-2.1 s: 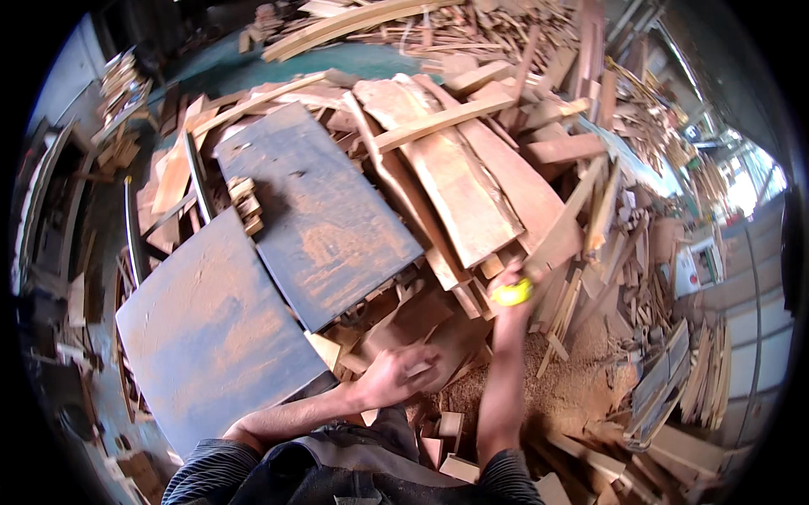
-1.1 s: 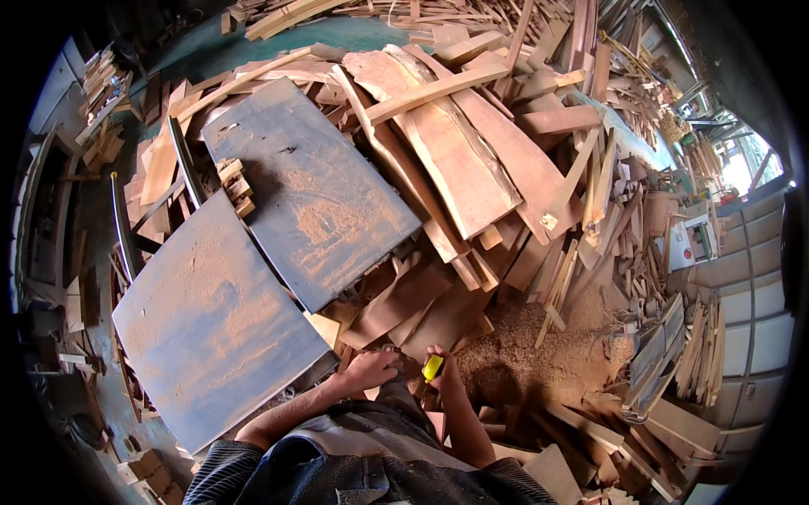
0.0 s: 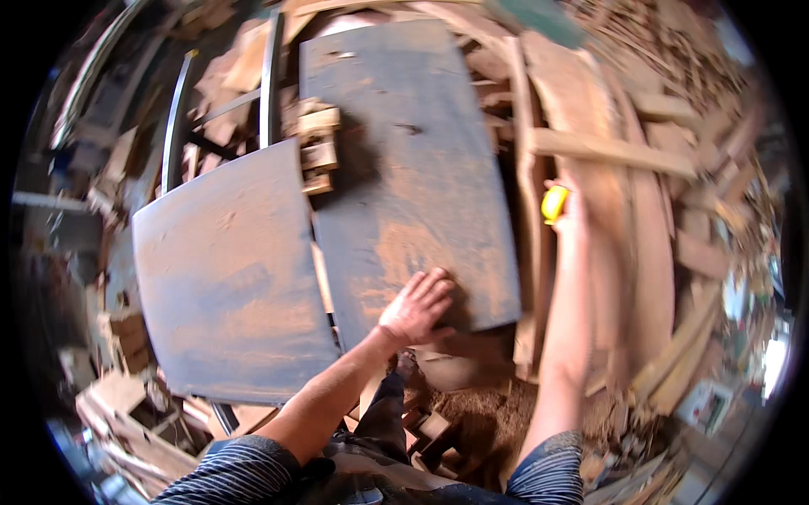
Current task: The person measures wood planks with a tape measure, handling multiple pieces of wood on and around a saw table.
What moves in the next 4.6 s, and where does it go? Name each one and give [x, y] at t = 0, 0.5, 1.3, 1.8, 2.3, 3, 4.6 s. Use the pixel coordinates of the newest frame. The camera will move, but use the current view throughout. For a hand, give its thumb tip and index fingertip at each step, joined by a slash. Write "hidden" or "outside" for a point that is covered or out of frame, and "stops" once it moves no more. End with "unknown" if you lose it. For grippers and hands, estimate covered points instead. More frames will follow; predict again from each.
yellow tape measure: [555, 203] [574, 197] [435, 503] [440, 468] [344, 460] [469, 405] [383, 469]
narrow wooden batten: [614, 150] [618, 162] [482, 385] [293, 343] [271, 328] [271, 328] [266, 320]
left hand: [451, 331]/[446, 296] [451, 330]/[447, 300] [490, 399]/[488, 383] [264, 334]/[281, 339] [332, 449]/[336, 441] [174, 312]/[176, 317] [274, 306]/[259, 321]
right hand: [560, 168]/[552, 175] [584, 165]/[578, 167] [432, 485]/[439, 471] [444, 447]/[439, 429] [304, 438]/[330, 393] [457, 381]/[461, 378] [368, 454]/[365, 446]

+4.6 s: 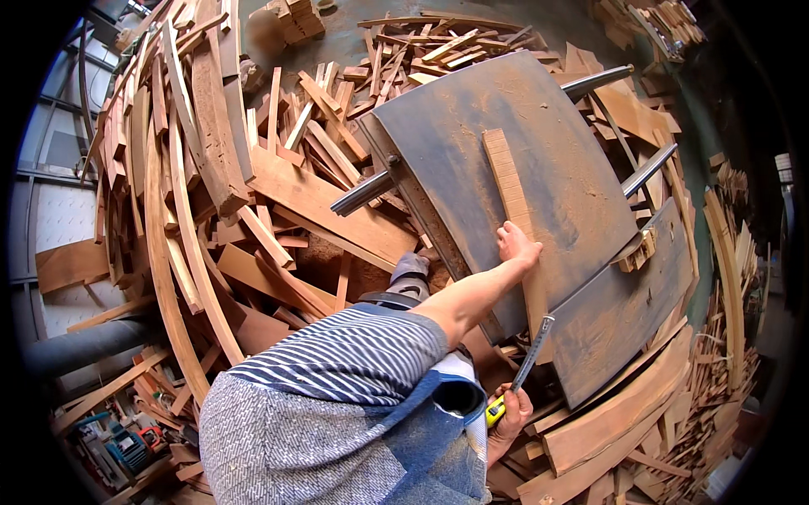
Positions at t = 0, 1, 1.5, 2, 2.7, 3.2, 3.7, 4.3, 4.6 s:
yellow tape measure: [497, 409] [474, 389] [463, 399] [447, 408] [466, 397] [478, 420] [517, 444] [533, 445] [516, 411]
wide live-edge wood slab: [632, 398] [632, 398] [632, 398] [632, 398] [632, 398] [632, 398] [632, 398] [619, 415] [613, 398]
left hand: [537, 245]/[508, 228] [466, 233]/[471, 228] [479, 292]/[495, 283] [483, 315]/[490, 303] outside outside [635, 503]/outside [512, 393]/[519, 386] [511, 379]/[506, 371]
right hand: [509, 392]/[505, 385] [495, 369]/[485, 364] [487, 404]/[488, 391] [466, 411]/[471, 400] [485, 401]/[488, 390] [498, 422]/[500, 414] [538, 447]/[531, 443] [558, 442]/[554, 438] [543, 412]/[539, 408]

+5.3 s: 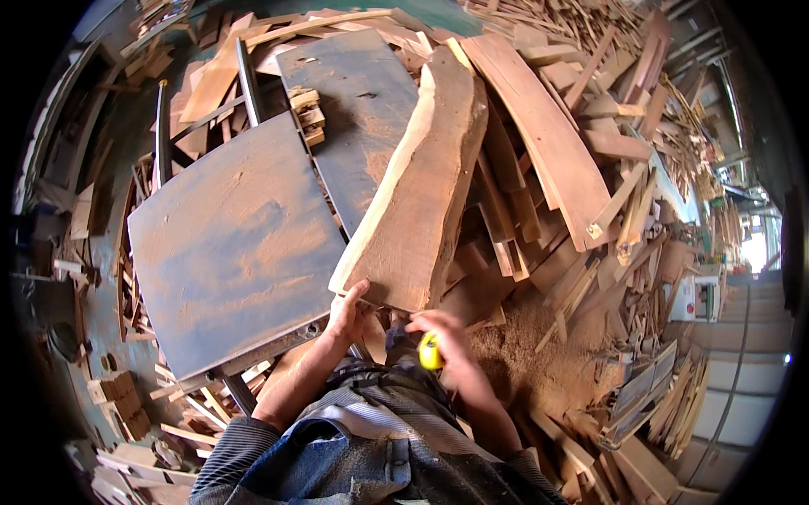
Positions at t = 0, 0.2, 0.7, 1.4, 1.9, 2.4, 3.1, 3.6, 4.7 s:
yellow tape measure: [430, 351] [466, 300] [424, 311] [446, 268] [446, 238] [458, 226] [475, 178] [479, 172] [510, 213]
wide live-edge wood slab: [423, 183] [417, 192] [387, 219] [323, 238] [328, 234] [332, 234] [339, 233] [341, 237] [349, 268]
left hand: [362, 284]/[363, 279] [359, 276]/[358, 269] [307, 303]/[311, 296] [196, 298]/[180, 296] [216, 325]/[210, 325] [219, 320]/[217, 330] [214, 326]/[215, 336] [216, 329]/[215, 339] [231, 339]/[225, 347]
right hand: [420, 318]/[414, 316] [460, 267]/[461, 276] [405, 282]/[405, 286] [434, 240]/[434, 244] [439, 213]/[440, 226] [459, 201]/[465, 208] [458, 155]/[476, 158] [460, 144]/[475, 152] [493, 188]/[499, 198]

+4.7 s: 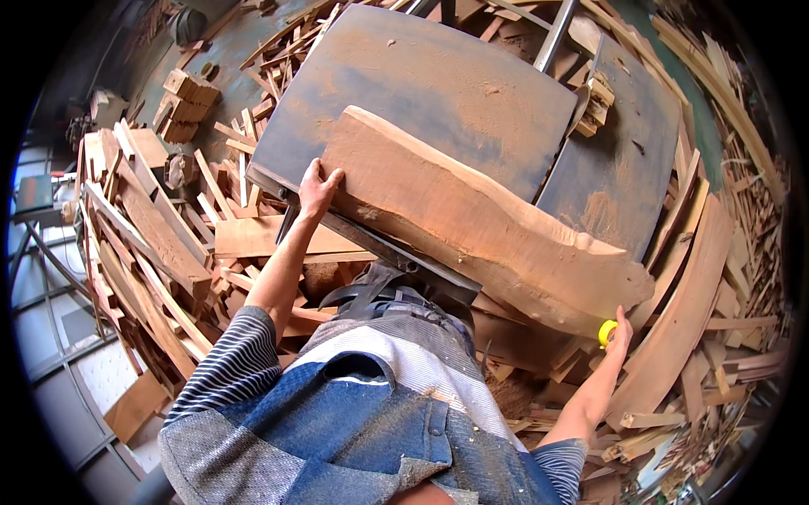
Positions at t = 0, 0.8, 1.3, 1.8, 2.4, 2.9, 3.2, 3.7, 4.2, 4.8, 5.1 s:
yellow tape measure: [608, 333] [588, 339] [513, 331] [473, 323] [520, 313] [520, 299] [512, 295] [540, 314] [534, 302] stops
left hand: [342, 170]/[328, 168] [322, 170]/[308, 176] [467, 275]/[470, 263] [463, 292]/[471, 283] [304, 164]/[299, 174] stops
right hand: [621, 305]/[614, 314] [602, 314]/[603, 333] [532, 290]/[524, 277] [464, 285]/[462, 265] [525, 287]/[527, 291] [523, 271]/[525, 278] [514, 268]/[519, 275] [549, 290]/[552, 294] [541, 279]/[543, 283] stops

